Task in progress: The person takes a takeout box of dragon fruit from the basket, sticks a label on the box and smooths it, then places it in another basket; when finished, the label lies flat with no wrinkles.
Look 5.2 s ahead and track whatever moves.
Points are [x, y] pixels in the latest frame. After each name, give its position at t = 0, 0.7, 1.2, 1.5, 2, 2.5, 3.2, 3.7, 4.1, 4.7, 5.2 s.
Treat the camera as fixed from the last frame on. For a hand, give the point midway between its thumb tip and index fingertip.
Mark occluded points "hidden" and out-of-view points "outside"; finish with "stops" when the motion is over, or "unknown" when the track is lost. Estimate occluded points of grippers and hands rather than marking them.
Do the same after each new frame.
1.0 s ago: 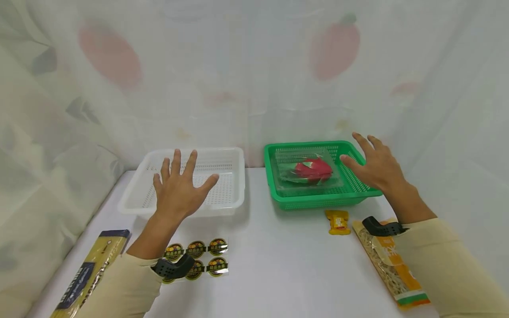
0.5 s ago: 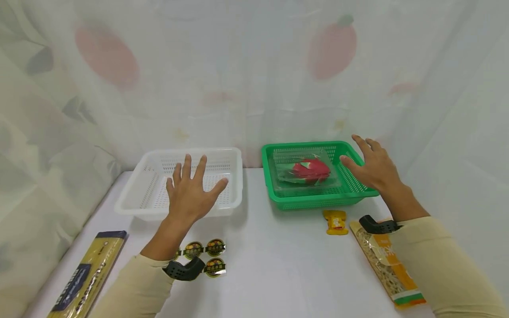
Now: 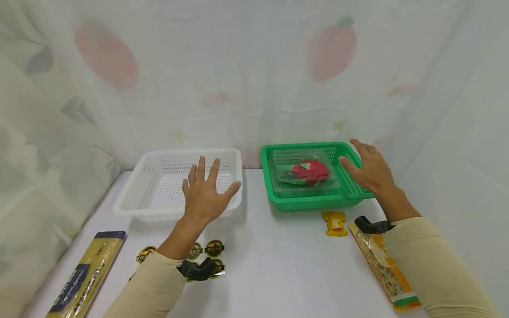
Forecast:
left hand: [222, 171] [240, 178] [251, 180] [257, 181] [262, 184] [266, 183] [272, 185] [276, 186] [276, 190] stops

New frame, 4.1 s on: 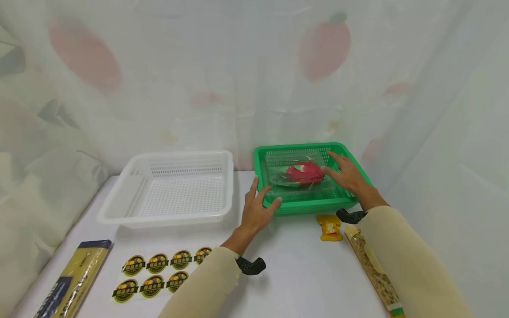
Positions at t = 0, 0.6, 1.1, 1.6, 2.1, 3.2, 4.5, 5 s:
right hand: [321, 160] [313, 166] [311, 168] [310, 167] [313, 167] [314, 162] [321, 159] [329, 158]

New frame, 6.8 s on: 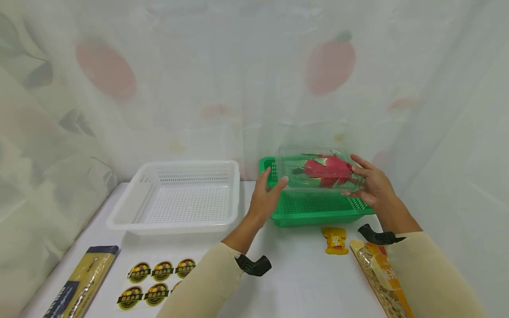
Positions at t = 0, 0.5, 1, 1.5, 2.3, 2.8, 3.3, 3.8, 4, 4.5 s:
clear takeout box with dragon fruit: [319, 170] [316, 172] [307, 176] [298, 182] [281, 199] [274, 216] [274, 235] [274, 251] [274, 253] [274, 257]
left hand: [271, 172] [271, 168] [263, 173] [250, 178] [231, 199] [221, 217] [226, 238] [227, 253] [228, 255] [230, 259]
right hand: [347, 159] [347, 161] [339, 166] [331, 173] [319, 193] [310, 212] [310, 232] [309, 248] [308, 251] [308, 255]

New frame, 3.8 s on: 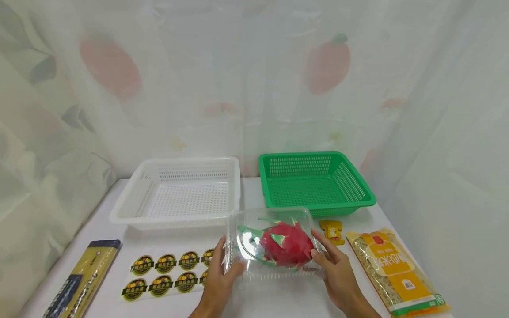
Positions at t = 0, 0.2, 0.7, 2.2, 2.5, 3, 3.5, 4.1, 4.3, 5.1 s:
clear takeout box with dragon fruit: [274, 244] [274, 246] [274, 250] [275, 254] stops
left hand: [228, 246] [230, 248] [232, 251] [228, 253] [220, 250] [202, 243] [185, 240] [155, 238] [147, 239] [120, 247]
right hand: [307, 240] [306, 243] [306, 247] [305, 249] stops

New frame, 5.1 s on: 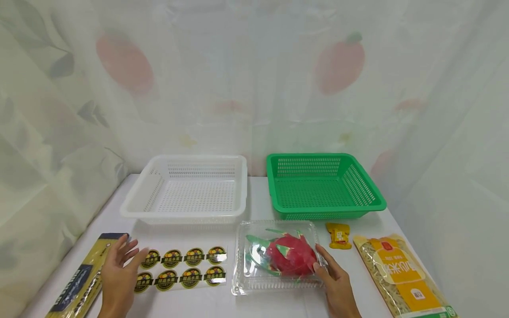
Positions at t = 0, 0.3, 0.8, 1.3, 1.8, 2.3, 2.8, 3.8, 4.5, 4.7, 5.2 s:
left hand: [128, 241] [124, 246] [124, 254] [128, 254] [131, 255] [132, 257] [136, 260] [136, 257] [140, 254] stops

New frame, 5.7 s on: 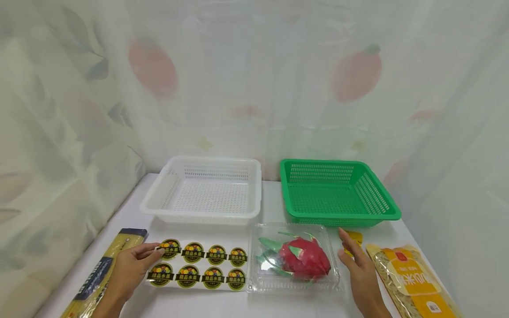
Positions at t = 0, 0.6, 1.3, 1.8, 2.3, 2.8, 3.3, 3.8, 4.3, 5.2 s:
right hand: [335, 238] [323, 221] [285, 207] [259, 205] [230, 205] [207, 211] [190, 220] [178, 227] [172, 233] [169, 241]

